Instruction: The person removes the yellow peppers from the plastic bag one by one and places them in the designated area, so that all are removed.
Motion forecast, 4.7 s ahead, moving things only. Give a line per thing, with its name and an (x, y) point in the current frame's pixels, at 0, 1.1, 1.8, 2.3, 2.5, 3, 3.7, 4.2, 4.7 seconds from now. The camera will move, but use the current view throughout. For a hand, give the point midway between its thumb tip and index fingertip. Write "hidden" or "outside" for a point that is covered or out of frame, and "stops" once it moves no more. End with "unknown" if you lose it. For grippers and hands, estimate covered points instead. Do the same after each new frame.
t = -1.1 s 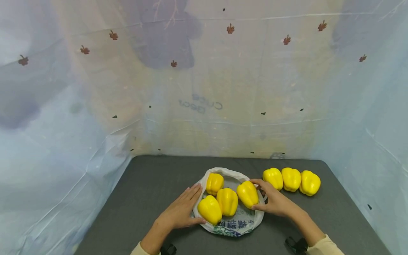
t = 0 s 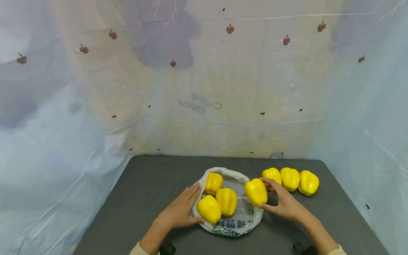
yellow bell pepper: (256, 192) (274, 197) (278, 200) stops
right hand: (257, 193) (275, 198) (279, 202) (280, 202) (280, 202) (281, 203) (274, 195) (258, 195) (244, 198)

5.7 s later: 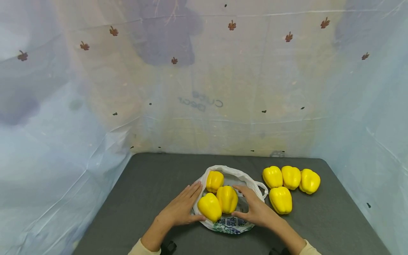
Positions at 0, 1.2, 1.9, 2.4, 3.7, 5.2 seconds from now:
yellow bell pepper: (227, 200) (229, 198) (235, 196) (243, 194) (266, 186) (301, 189)
right hand: (229, 201) (229, 199) (235, 197) (245, 194) (268, 187) (304, 192)

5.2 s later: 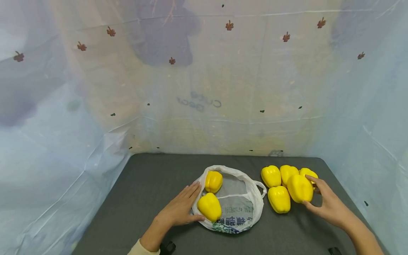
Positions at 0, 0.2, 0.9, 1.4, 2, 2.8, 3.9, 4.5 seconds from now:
yellow bell pepper: (300, 188) (301, 191) (299, 196) stops
right hand: (302, 191) (303, 193) (300, 198) (300, 199) (300, 199) (290, 188) (256, 191) (237, 198)

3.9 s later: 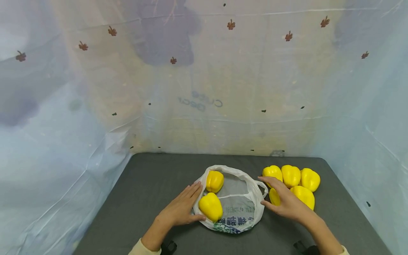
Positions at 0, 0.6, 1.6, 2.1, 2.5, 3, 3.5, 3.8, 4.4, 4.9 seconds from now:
yellow bell pepper: (210, 207) (210, 207) (210, 207) (210, 207) (210, 207) (214, 207) (220, 204) (224, 202) (235, 197) (243, 194)
right hand: (257, 191) (239, 198) (217, 207) (213, 207) (212, 206) (215, 207) (221, 204) (226, 202) (237, 196) (245, 194)

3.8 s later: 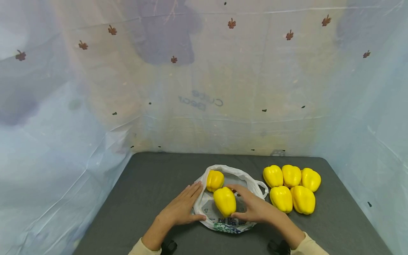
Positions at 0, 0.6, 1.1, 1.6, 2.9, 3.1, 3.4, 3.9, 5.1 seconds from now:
yellow bell pepper: (224, 202) (236, 196) (243, 193) (253, 190) (283, 188) (287, 187) (295, 185) (307, 185) (330, 193)
right hand: (226, 202) (237, 196) (245, 194) (254, 191) (285, 189) (290, 188) (297, 187) (308, 187) (331, 194)

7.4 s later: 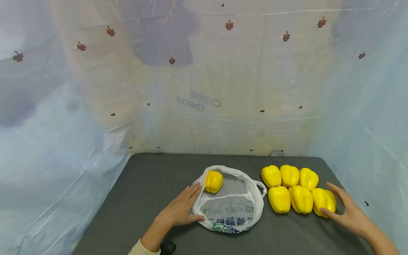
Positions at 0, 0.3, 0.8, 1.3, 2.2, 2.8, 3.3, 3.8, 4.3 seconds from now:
right hand: (323, 195) (315, 190) (297, 187) (277, 185) (245, 185) (230, 185) (220, 184) (215, 182) (213, 182)

